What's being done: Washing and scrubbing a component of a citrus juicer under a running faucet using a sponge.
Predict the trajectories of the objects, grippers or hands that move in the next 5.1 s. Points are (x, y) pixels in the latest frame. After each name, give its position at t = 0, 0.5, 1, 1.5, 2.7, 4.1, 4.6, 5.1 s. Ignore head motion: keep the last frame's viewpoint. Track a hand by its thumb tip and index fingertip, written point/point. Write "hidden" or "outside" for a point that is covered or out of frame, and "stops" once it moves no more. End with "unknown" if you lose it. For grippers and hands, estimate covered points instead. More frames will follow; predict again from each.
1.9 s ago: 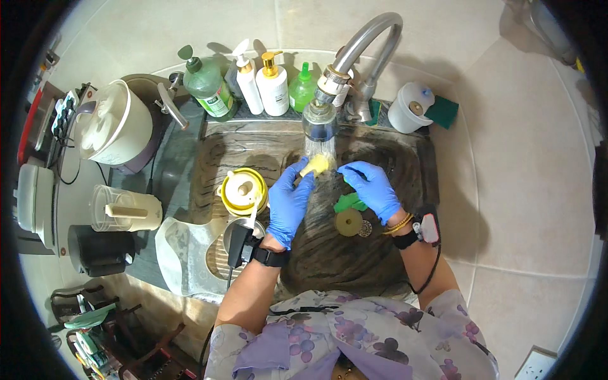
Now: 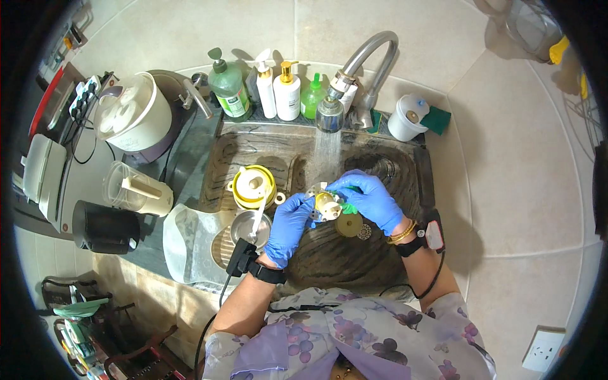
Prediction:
pale yellow blade spindle: (326, 204) (328, 203) (318, 194) (332, 204) (326, 154) (327, 215) (320, 219) (313, 214)
green cleaning cloth: (349, 203) (347, 214) (339, 180) (332, 183) (344, 183) (343, 232) (340, 229) (352, 203)
left hand: (312, 200)/(317, 203) (316, 197)/(320, 201) (305, 192)/(310, 195) (318, 197)/(322, 200) (292, 187)/(293, 182) (313, 210)/(314, 198) (304, 217)/(303, 211) (300, 210)/(304, 205)
right hand: (341, 193)/(333, 181) (333, 191)/(332, 186) (329, 152)/(326, 149) (322, 189)/(319, 185) (338, 150)/(339, 152) (318, 209)/(328, 204) (320, 204)/(323, 204) (358, 178)/(347, 170)

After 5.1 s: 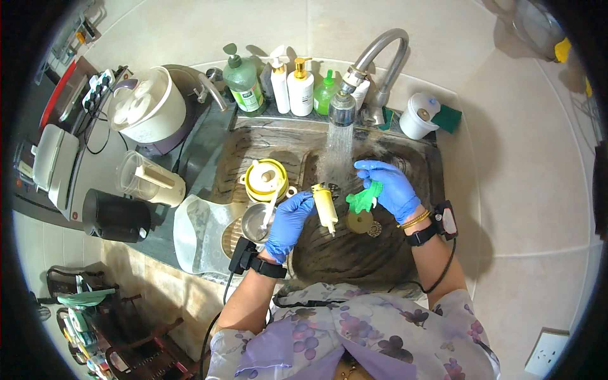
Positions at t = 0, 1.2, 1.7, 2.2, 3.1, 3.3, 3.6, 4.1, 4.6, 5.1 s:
pale yellow blade spindle: (325, 207) (333, 161) (278, 195) (259, 223) (259, 218) stops
translucent yellowish plastic cup: (359, 221) (359, 221) (359, 221) (359, 221) (357, 225) (358, 229) (355, 218) (341, 167) (337, 176) (332, 179)
green cleaning cloth: (364, 198) hidden (364, 202) (372, 225) (378, 228) (377, 224) (372, 214) (357, 187) (352, 213) (387, 191)
left hand: (312, 203)/(316, 198) (325, 168)/(323, 159) (261, 196)/(260, 194) (247, 223)/(245, 227) (247, 227)/(242, 222) (246, 227)/(241, 223) (241, 220)/(229, 210) (305, 196)/(307, 190) (327, 173)/(333, 174) (332, 179)/(311, 166)
right hand: (370, 173)/(360, 165) (332, 159)/(342, 168) (363, 179)/(360, 182) (372, 223)/(377, 223) (362, 237)/(359, 236) (364, 235)/(362, 235) (366, 222)/(364, 221) (355, 170)/(352, 167) (349, 192)/(343, 189) (395, 159)/(388, 155)

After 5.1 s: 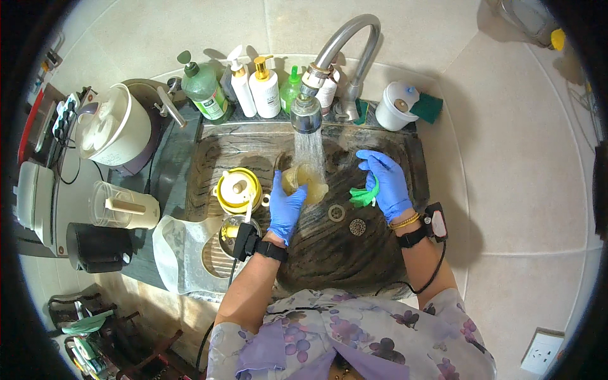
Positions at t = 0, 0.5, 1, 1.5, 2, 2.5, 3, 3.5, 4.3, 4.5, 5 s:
translucent yellowish plastic cup: (305, 183) (303, 189) (293, 192) (304, 182) (309, 176) (323, 172) (316, 184) (320, 183) (301, 171) (301, 173) (302, 189)
green cleaning cloth: (364, 195) (356, 201) (358, 186) (348, 198) (341, 206) (335, 212) (345, 208) (344, 217) (336, 208) (354, 195) (339, 174)
left hand: (305, 185)/(281, 171) (301, 206)/(272, 167) (288, 193)/(267, 180) (289, 183)/(294, 180) (286, 187)/(288, 184) (281, 193)/(282, 188) (284, 191)/(285, 189) (288, 188)/(294, 188) (290, 185)/(290, 172) (289, 186)/(288, 172) (296, 195)/(286, 184)
right hand: (371, 160)/(362, 155) (368, 161)/(358, 158) (383, 136)/(368, 130) (325, 193)/(320, 183) (322, 196)/(321, 194) (324, 188)/(325, 186) (333, 177)/(329, 185) (346, 175)/(339, 185) (339, 170)/(334, 165) (363, 152)/(353, 148) (368, 126)/(357, 122)

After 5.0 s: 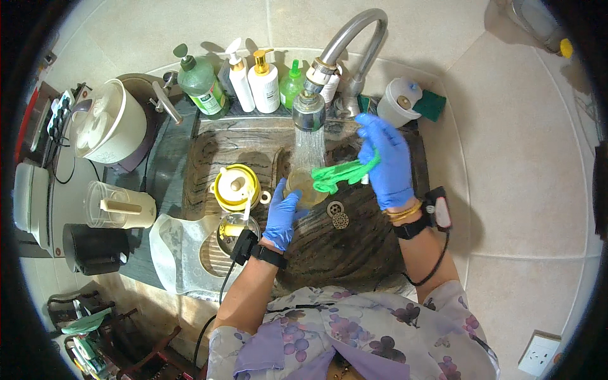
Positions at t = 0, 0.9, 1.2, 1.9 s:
translucent yellowish plastic cup: (305, 187) (296, 179) stops
green cleaning cloth: (344, 173) (338, 176) (336, 166) (323, 190)
left hand: (298, 192)/(287, 180) (288, 188)/(275, 175) (286, 187)/(271, 174) (294, 190)/(277, 174)
right hand: (376, 125)/(364, 120) (344, 160)/(346, 165) (343, 157)/(343, 154) (318, 175)/(323, 165)

